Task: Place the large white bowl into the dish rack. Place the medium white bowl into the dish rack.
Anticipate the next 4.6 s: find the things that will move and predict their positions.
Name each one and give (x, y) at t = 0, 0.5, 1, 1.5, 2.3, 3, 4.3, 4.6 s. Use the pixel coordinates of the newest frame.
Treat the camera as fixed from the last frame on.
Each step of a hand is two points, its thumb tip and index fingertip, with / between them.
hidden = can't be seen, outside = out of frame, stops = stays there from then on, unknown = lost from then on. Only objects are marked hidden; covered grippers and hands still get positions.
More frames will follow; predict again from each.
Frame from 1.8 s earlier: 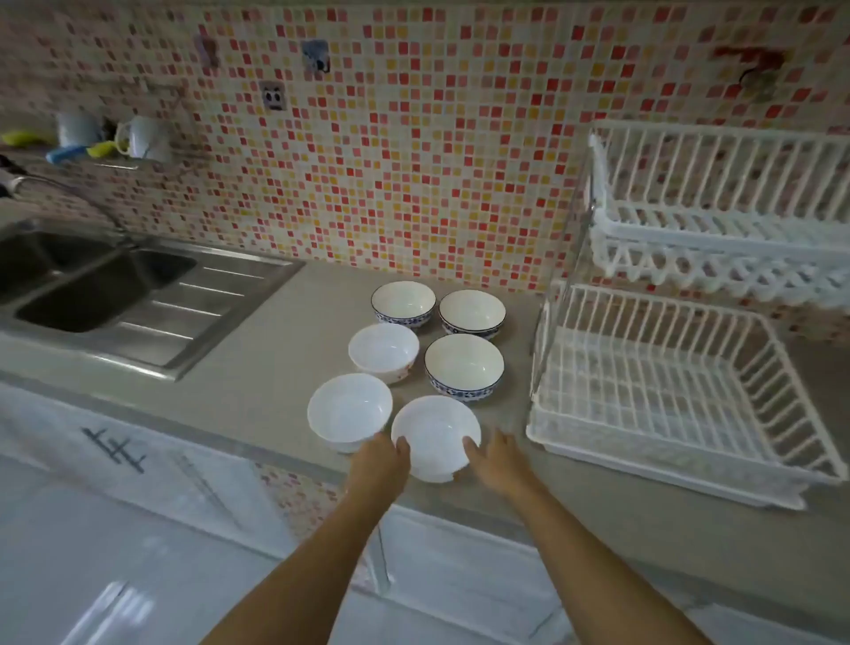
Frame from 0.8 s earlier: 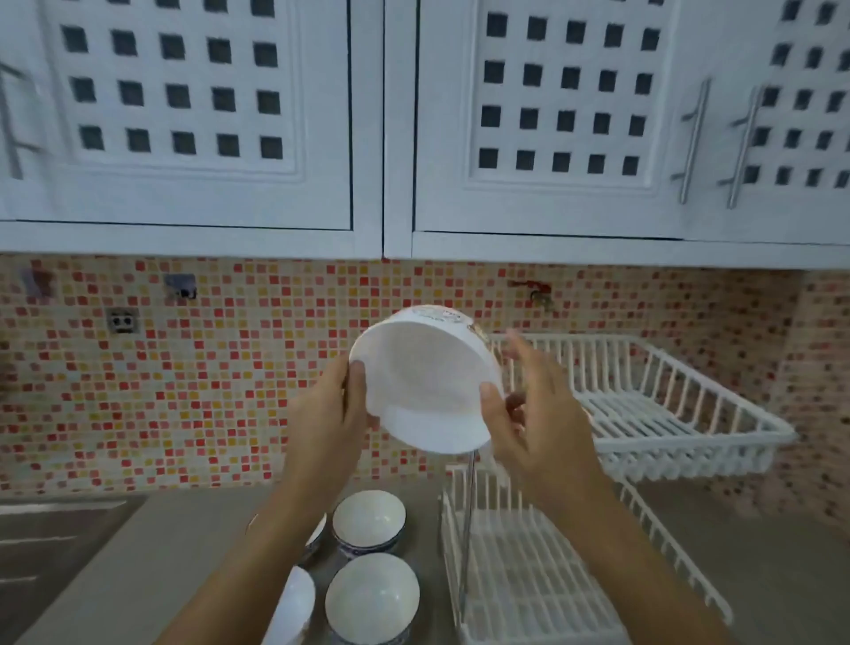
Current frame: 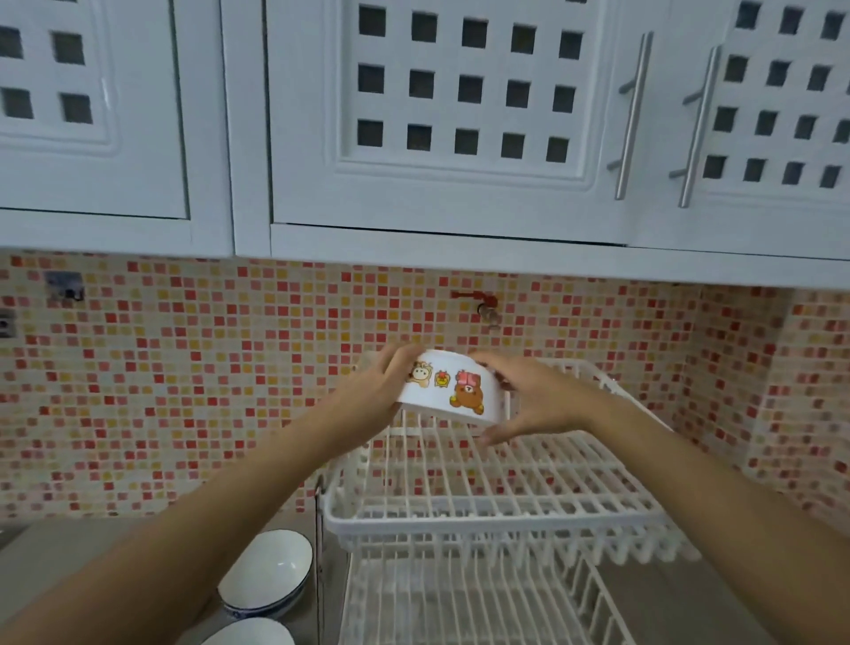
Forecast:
white bowl with cartoon bears: (449, 386) (445, 417) (442, 440) (434, 445) (434, 445) (434, 445) (434, 445) hidden
white bowl with green cartoon print: outside outside outside outside outside (129, 485) (444, 402) (440, 430)
left hand: (403, 391)/(424, 342) (402, 458)/(426, 381) (394, 472)/(423, 408) (330, 384)/(336, 335) outside (20, 496)/(34, 470) (413, 434)/(443, 385) (406, 449)/(440, 397)
right hand: (472, 444)/(459, 358) (481, 454)/(456, 387) (486, 428)/(459, 405) (394, 363)/(381, 330) outside (164, 511)/(191, 479) (489, 428)/(453, 371) (491, 440)/(447, 385)

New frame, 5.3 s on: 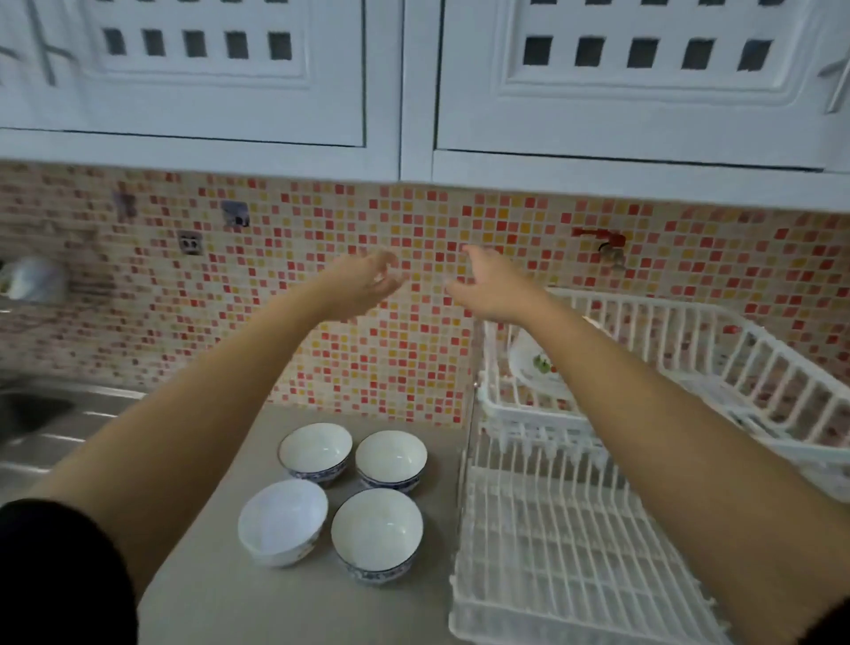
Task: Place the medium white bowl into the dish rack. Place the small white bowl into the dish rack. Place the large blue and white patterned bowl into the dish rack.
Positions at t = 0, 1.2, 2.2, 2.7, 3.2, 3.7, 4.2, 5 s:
white cartoon bowl with base label: (283, 521) (287, 505) (469, 262) (592, 323) (575, 360) (574, 362) (566, 363) (566, 363)
left hand: (396, 286)/(387, 264) (248, 525)/(235, 505) (422, 251)/(437, 205) (580, 379)/(595, 304) (561, 398)/(568, 359) (564, 397)/(579, 339) (384, 331)/(381, 296) (336, 529)/(317, 536)
right hand: (434, 289)/(456, 255) (289, 522)/(328, 488) (522, 282)/(540, 205) (616, 366)/(645, 263) (599, 414)/(602, 310) (600, 401)/(605, 298) (413, 344)/(448, 293) (391, 535)/(431, 512)

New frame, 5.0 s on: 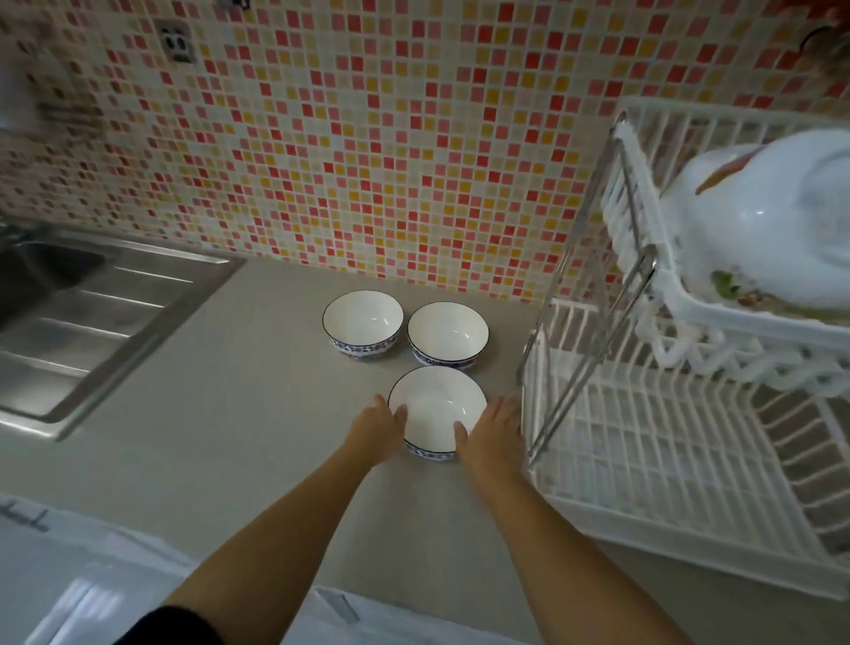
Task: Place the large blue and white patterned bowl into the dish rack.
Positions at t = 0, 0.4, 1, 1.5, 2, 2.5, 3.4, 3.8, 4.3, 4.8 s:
large blue floral bowl: (437, 411) (425, 407) (352, 242) outside outside outside outside outside outside outside
left hand: (400, 407)/(378, 410) (376, 424)/(385, 419) (284, 272)/(300, 244) outside unknown
right hand: (460, 417)/(502, 396) (460, 419)/(495, 408) (435, 270)/(447, 232) outside unknown

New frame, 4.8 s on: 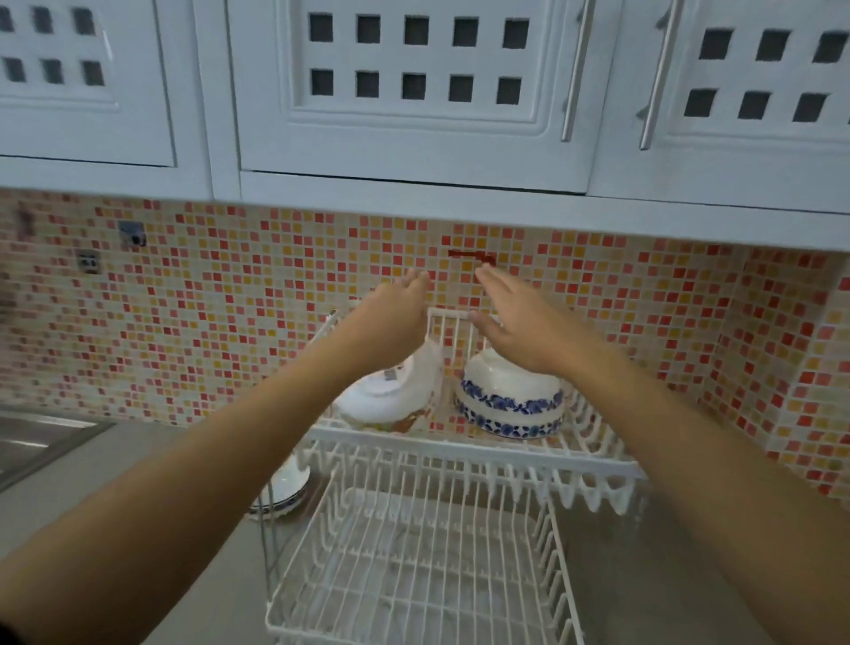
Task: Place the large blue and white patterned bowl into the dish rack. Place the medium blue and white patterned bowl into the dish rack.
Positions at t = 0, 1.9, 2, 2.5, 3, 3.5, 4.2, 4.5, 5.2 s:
medium blue floral bowl: hidden (184, 467) (176, 453) (108, 342) (154, 245) (420, 270) (530, 346) (522, 365) (514, 378)
left hand: (414, 297)/(420, 257) (153, 480)/(150, 489) (140, 462)/(141, 470) (81, 337)/(106, 315) (131, 254)/(133, 220) (391, 312)/(419, 222) (518, 377)/(515, 320) (508, 402)/(507, 340) (504, 395)/(503, 328)
right hand: (454, 310)/(465, 259) (191, 500)/(198, 509) (186, 484)/(197, 490) (180, 349)/(180, 351) (252, 266)/(247, 239) (482, 266)/(489, 216) (538, 401)/(551, 300) (530, 415)/(536, 320) (525, 422)/(534, 326)

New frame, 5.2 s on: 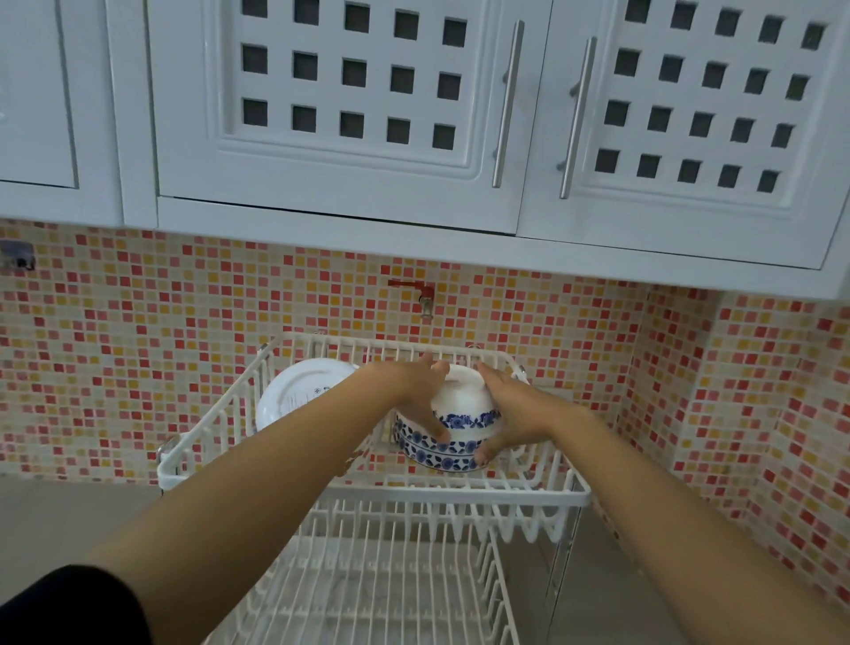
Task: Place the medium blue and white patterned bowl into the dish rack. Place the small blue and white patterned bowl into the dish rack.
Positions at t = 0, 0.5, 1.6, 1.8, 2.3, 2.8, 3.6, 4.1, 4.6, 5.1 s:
small blue and white patterned bowl: (189, 538) (189, 538) (189, 538) (186, 541) (166, 490) (58, 414) (375, 289) (459, 374) (469, 414) (465, 417)
left hand: (446, 428)/(444, 360) (239, 317)/(238, 288) (125, 512)/(115, 519) (149, 537)/(139, 547) (117, 508)/(123, 500) (16, 391)/(46, 382) (302, 325)/(330, 256) (443, 398)/(438, 340) (458, 477)/(467, 375) (453, 481)/(466, 376)
right hand: (467, 455)/(474, 357) (265, 321)/(292, 286) (193, 516)/(234, 518) (203, 543)/(234, 546) (178, 513)/(208, 490) (89, 408)/(107, 368) (441, 324)/(433, 248) (475, 440)/(489, 323) (476, 478)/(484, 358) (476, 485)/(482, 363)

